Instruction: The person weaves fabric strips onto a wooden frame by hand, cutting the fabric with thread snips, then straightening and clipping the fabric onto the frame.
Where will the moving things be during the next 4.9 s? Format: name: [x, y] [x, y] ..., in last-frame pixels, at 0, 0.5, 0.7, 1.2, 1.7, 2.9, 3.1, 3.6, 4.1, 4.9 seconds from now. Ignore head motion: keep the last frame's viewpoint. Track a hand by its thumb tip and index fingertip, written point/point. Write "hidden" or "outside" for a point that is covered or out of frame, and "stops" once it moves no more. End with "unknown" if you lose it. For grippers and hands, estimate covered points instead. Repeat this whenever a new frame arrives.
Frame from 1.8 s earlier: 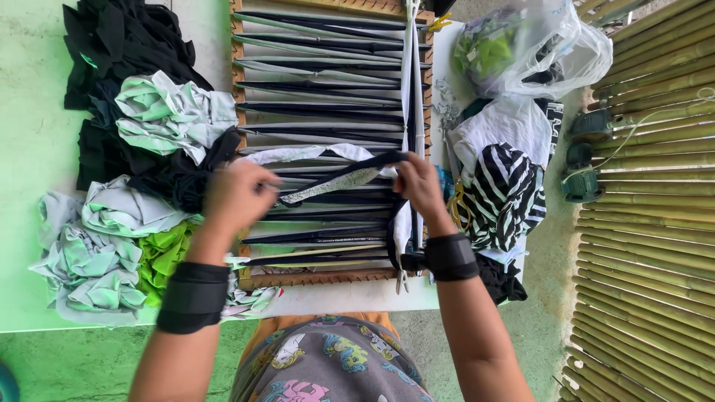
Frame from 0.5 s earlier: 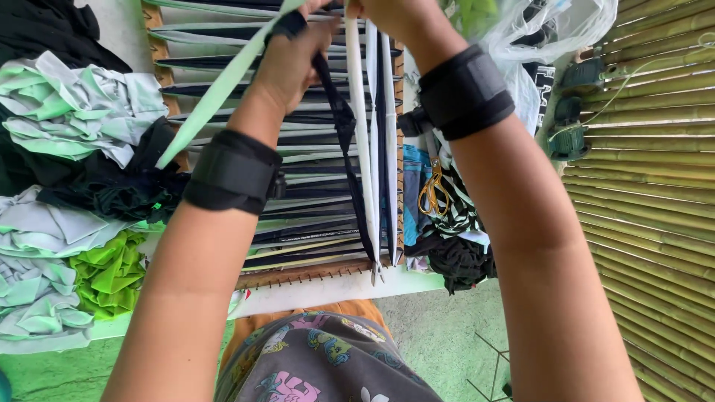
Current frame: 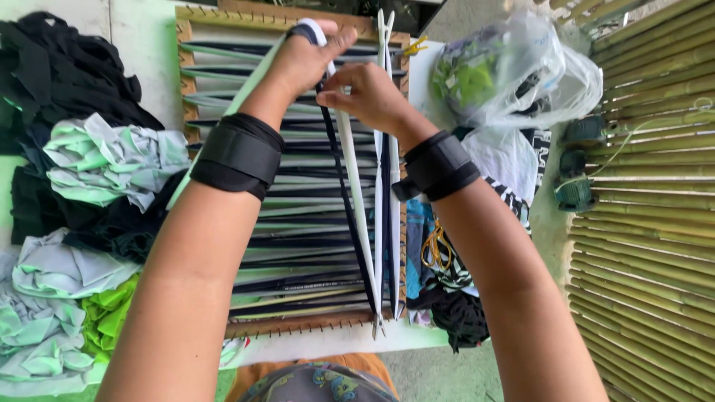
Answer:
white fabric strip: [333, 78] [367, 96] [298, 90] [352, 99] [380, 46] outside [342, 2] [338, 2] [327, 12] [324, 28]
dark navy fabric strip: [325, 109] [351, 110] [286, 102] [336, 92] [355, 75] [372, 4] [371, 2] [378, 4] outside [355, 12]
left hand: [350, 41]/[332, 29] [213, 180]/[178, 152] [141, 118]/[56, 62] [381, 152]/[375, 108] [357, 41]/[369, 8] [382, 20]/[384, 13] [386, 21]/[386, 16] [386, 24]/[381, 23] [374, 18]/[367, 17] [374, 20]/[370, 22]
right hand: [329, 95]/[327, 86] [406, 95]/[411, 94] [377, 110]/[381, 107] [373, 88]/[377, 85] [394, 79]/[401, 60] [385, 6]/outside [389, 6]/outside [391, 23]/[400, 19] [385, 37]/[390, 26] [383, 32]/[380, 29]

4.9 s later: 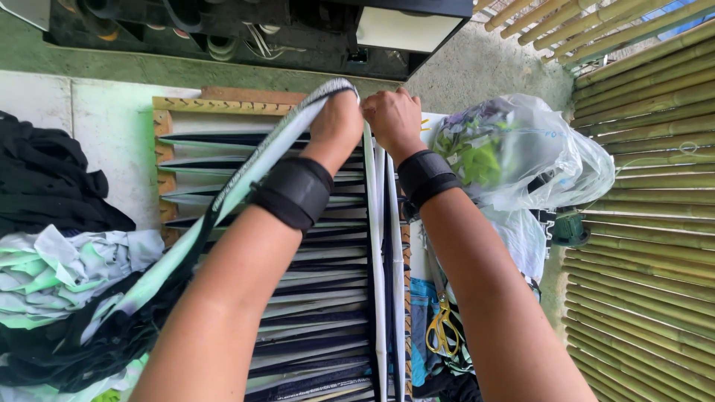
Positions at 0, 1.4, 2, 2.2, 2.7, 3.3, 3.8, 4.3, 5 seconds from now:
white fabric strip: [302, 112] [284, 157] [284, 175] [316, 255] [283, 319] [331, 351] [295, 352] [345, 364] [354, 362]
dark navy fabric strip: [335, 94] [310, 126] [288, 165] [322, 229] [295, 327] [318, 368] [288, 363] [344, 376] outside
left hand: [356, 102]/[351, 101] [358, 132]/[352, 136] [262, 202]/[252, 194] [314, 279]/[298, 273] [230, 349]/[224, 342] [254, 386]/[257, 362] [125, 364]/[110, 360] [301, 369]/[290, 359] [350, 365]/[349, 360]
right hand: [366, 111]/[363, 108] [351, 89]/[375, 74] [333, 228]/[335, 227] [321, 250]/[308, 265] [381, 259]/[375, 261] [401, 310]/[394, 317] [370, 340]/[369, 333] [339, 385]/[334, 375] outside

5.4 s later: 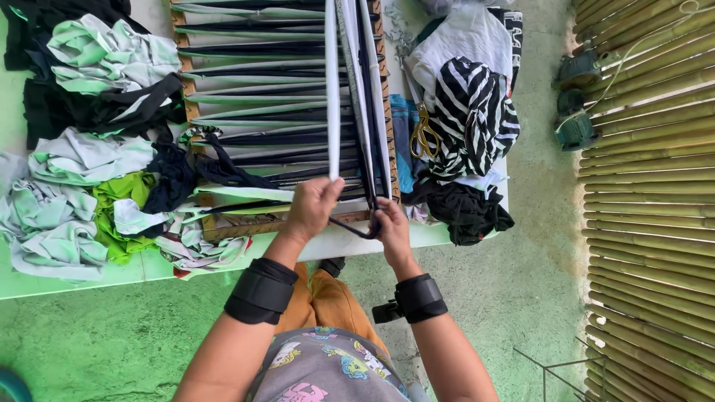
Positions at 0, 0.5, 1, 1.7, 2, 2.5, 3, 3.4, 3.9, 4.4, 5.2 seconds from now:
white fabric strip: [334, 168] [348, 203] [345, 204] [344, 206] [346, 204] [347, 204] [342, 202] [356, 219] [363, 218] [348, 210] [352, 225]
dark navy fabric strip: [369, 232] [364, 227] [354, 249] [350, 214] [352, 214] [353, 215] [351, 224] [369, 234] [370, 235] [367, 246] [361, 261]
left hand: [338, 178]/[333, 198] [350, 221]/[348, 225] [351, 217]/[344, 221] [353, 220]/[345, 223] [353, 220]/[345, 224] [353, 219]/[346, 224] [350, 217]/[344, 223] [358, 235]/[354, 239] [357, 231]/[358, 223] [352, 221]/[356, 227] [363, 230]/[351, 234]
right hand: [381, 209]/[377, 201] [369, 211]/[366, 204] [363, 264]/[362, 260] [352, 157]/[349, 140] [363, 148]/[363, 136] [359, 148]/[360, 145] [347, 204]/[357, 209] [385, 207]/[378, 207] [365, 227]/[369, 232] [376, 229]/[376, 227] [366, 273]/[363, 265]

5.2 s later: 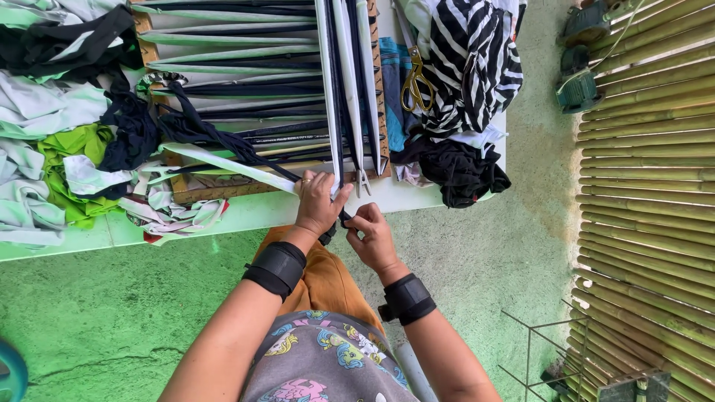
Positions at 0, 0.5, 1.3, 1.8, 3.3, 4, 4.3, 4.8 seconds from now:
white fabric strip: [336, 179] [337, 167] [334, 162] [329, 169] [211, 129] outside outside outside
dark navy fabric strip: [345, 218] [342, 175] [338, 181] [342, 163] [326, 176] [292, 101] [303, 88] [278, 90]
white plastic clothespin: [362, 182] [360, 173] [360, 178] [360, 181] hidden [335, 166] stops
left hand: [347, 184]/[335, 189] [346, 189]/[338, 188] [331, 188]/[328, 186] [333, 163]/[325, 165] [303, 172]/[302, 168] [281, 44]/[275, 55] [265, 69]/[262, 61] [258, 57]/[263, 67]
right hand: [351, 231]/[347, 222] [356, 189]/[343, 167] [344, 179]/[340, 176] [354, 182]/[364, 174] [330, 178]/[328, 159] [287, 117]/[297, 71] [329, 70]/[323, 68] [333, 70]/[330, 44]

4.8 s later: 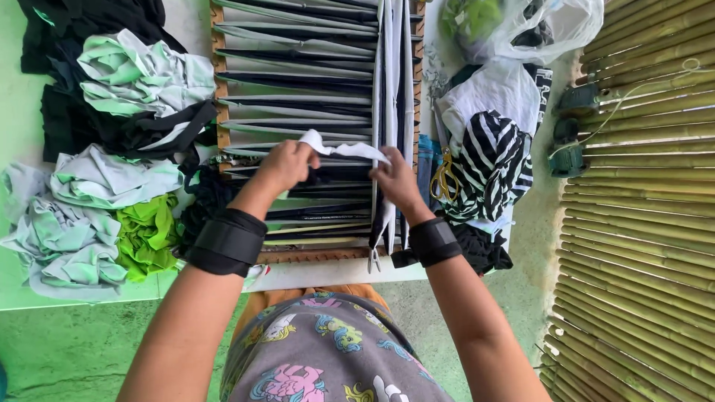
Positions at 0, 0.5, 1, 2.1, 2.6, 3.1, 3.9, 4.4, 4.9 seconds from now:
white fabric strip: [349, 150] [354, 179] [352, 168] [352, 168] [352, 168] [352, 168] [368, 178] [420, 90] [393, 80]
dark navy fabric strip: [318, 175] [315, 194] [316, 172] [281, 156] [285, 98] [319, 89] [318, 96] [357, 139] [344, 128]
left hand: [311, 157]/[312, 162] [306, 183]/[310, 182] [297, 166]/[294, 161] [258, 164]/[243, 146] [101, 130]/[90, 113] [274, 120]/[269, 111] [306, 147]/[304, 154] [371, 152]/[363, 152] [361, 142]/[363, 151]
right hand: [377, 174]/[377, 153] [355, 188]/[347, 185] [343, 171]/[342, 172] [302, 164]/[300, 142] [416, 83]/[415, 81] [401, 6]/[397, 4] [372, 194]/[374, 186] [456, 5]/[446, 17] unknown

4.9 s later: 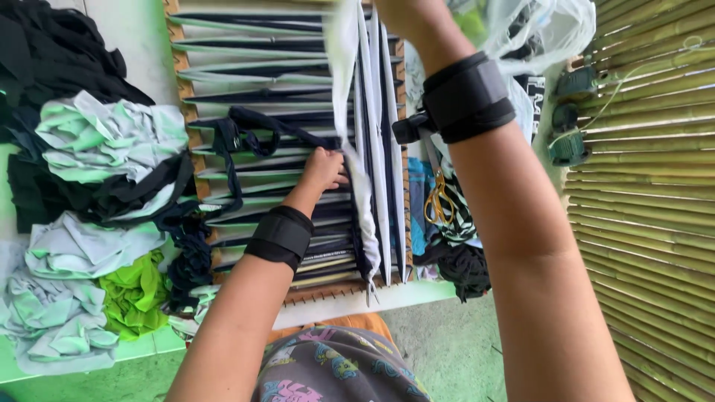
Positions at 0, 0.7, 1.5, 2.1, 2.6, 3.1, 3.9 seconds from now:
white fabric strip: [354, 135] [327, 111] [333, 37] [337, 48] [354, 17] outside [347, 66]
dark navy fabric strip: [322, 144] [316, 138] [306, 39] [340, 26] [338, 33] [333, 15] [334, 28]
left hand: [342, 157]/[345, 166] [329, 96]/[314, 56] outside [347, 52]/[337, 64] outside outside outside

